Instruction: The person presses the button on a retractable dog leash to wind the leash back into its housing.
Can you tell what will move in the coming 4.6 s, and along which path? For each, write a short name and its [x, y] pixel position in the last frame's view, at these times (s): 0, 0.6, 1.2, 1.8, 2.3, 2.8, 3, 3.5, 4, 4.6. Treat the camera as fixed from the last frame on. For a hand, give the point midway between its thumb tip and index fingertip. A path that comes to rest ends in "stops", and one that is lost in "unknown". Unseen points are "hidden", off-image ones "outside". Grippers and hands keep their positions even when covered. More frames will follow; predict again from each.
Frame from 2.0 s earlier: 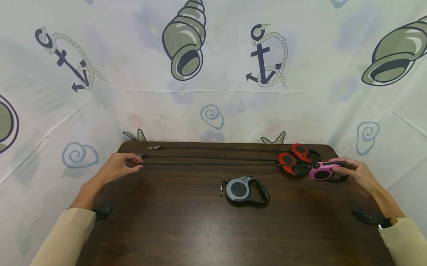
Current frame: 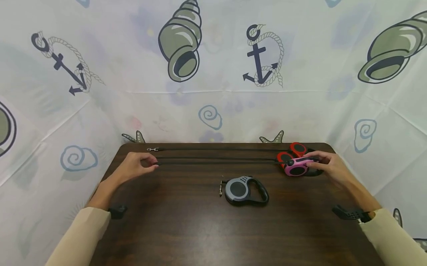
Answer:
pink retractable dog leash: [302, 167] [296, 167] [289, 167] [283, 167] [279, 168] [273, 169] [271, 169] [264, 168] [259, 169] [254, 170]
left hand: [152, 165] [157, 165] [161, 164] [165, 164] [167, 165] [170, 165] [172, 165] [175, 165] [178, 165] [182, 165]
right hand: [299, 160] [293, 161] [287, 161] [281, 161] [276, 162] [270, 162] [268, 162] [262, 161] [256, 163] [252, 163]

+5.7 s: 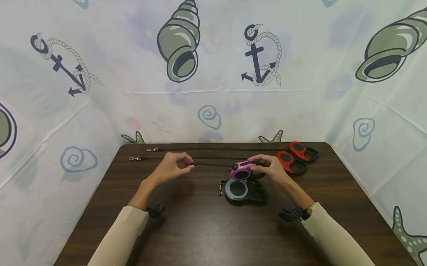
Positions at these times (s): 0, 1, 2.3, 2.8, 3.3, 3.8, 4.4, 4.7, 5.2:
pink retractable dog leash: [246, 171] [238, 171] [229, 171] [226, 172] [217, 174] [206, 175] [198, 180] stops
left hand: [187, 166] [193, 167] [203, 171] [203, 172] [196, 171] [186, 173] [178, 180] stops
right hand: [244, 163] [236, 164] [225, 165] [223, 165] [215, 165] [204, 164] [195, 169] [194, 172] [194, 174]

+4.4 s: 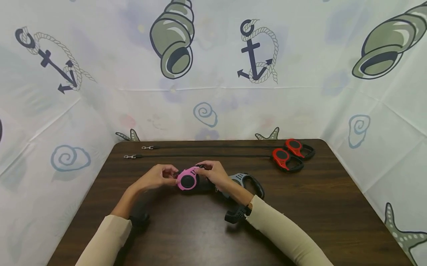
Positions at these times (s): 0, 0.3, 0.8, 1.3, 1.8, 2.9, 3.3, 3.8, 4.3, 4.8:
left hand: [173, 179] [172, 182] [173, 181] [173, 180] [173, 181] [153, 164] [146, 162] [140, 162] [136, 160] [136, 159]
right hand: [190, 168] [189, 171] [189, 173] [192, 177] [192, 176] [231, 165] [247, 164] [264, 165] [276, 163] [277, 162]

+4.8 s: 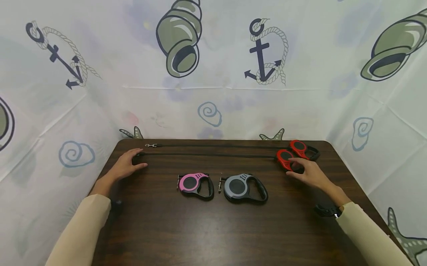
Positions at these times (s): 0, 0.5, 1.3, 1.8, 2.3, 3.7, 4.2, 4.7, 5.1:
red retractable dog leash: [292, 161] [292, 161] [294, 168] [293, 170] [293, 171] [297, 170] [300, 171] [302, 173] [303, 173]
left hand: [139, 157] [138, 158] [137, 162] [135, 165] [133, 165] [129, 166] stops
right hand: [282, 166] [282, 166] [285, 171] [286, 174] [287, 173] [292, 169] [294, 167] [297, 166] [302, 161]

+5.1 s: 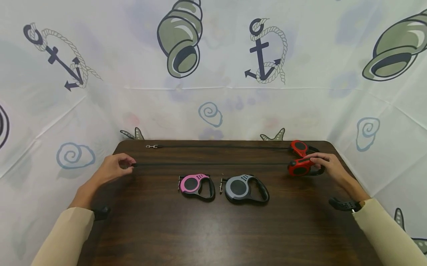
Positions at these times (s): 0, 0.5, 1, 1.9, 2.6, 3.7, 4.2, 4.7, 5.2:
red retractable dog leash: [306, 167] [307, 168] [308, 166] [307, 166] [302, 167] [297, 168] [293, 168] [289, 168] [285, 169]
left hand: [129, 166] [129, 167] [127, 166] [129, 166] [133, 165] [139, 165] [141, 164] [143, 165] [145, 165]
right hand: [302, 157] [305, 157] [307, 156] [303, 157] [298, 160] [292, 161] [289, 161] [285, 161] [282, 162]

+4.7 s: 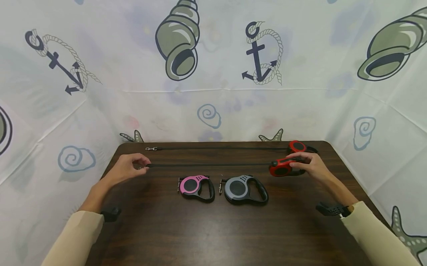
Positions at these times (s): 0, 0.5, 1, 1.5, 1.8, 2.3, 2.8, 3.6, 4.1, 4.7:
red retractable dog leash: [287, 168] [283, 168] [280, 169] [278, 170] [276, 170] [274, 170] [273, 171] [268, 168] [265, 168] [260, 168]
left hand: [143, 167] [144, 166] [147, 166] [149, 166] [150, 166] [153, 166] [156, 166] [163, 166] [169, 166] [175, 166]
right hand: [284, 161] [280, 161] [278, 162] [276, 163] [274, 163] [272, 164] [270, 163] [265, 161] [262, 161] [258, 161]

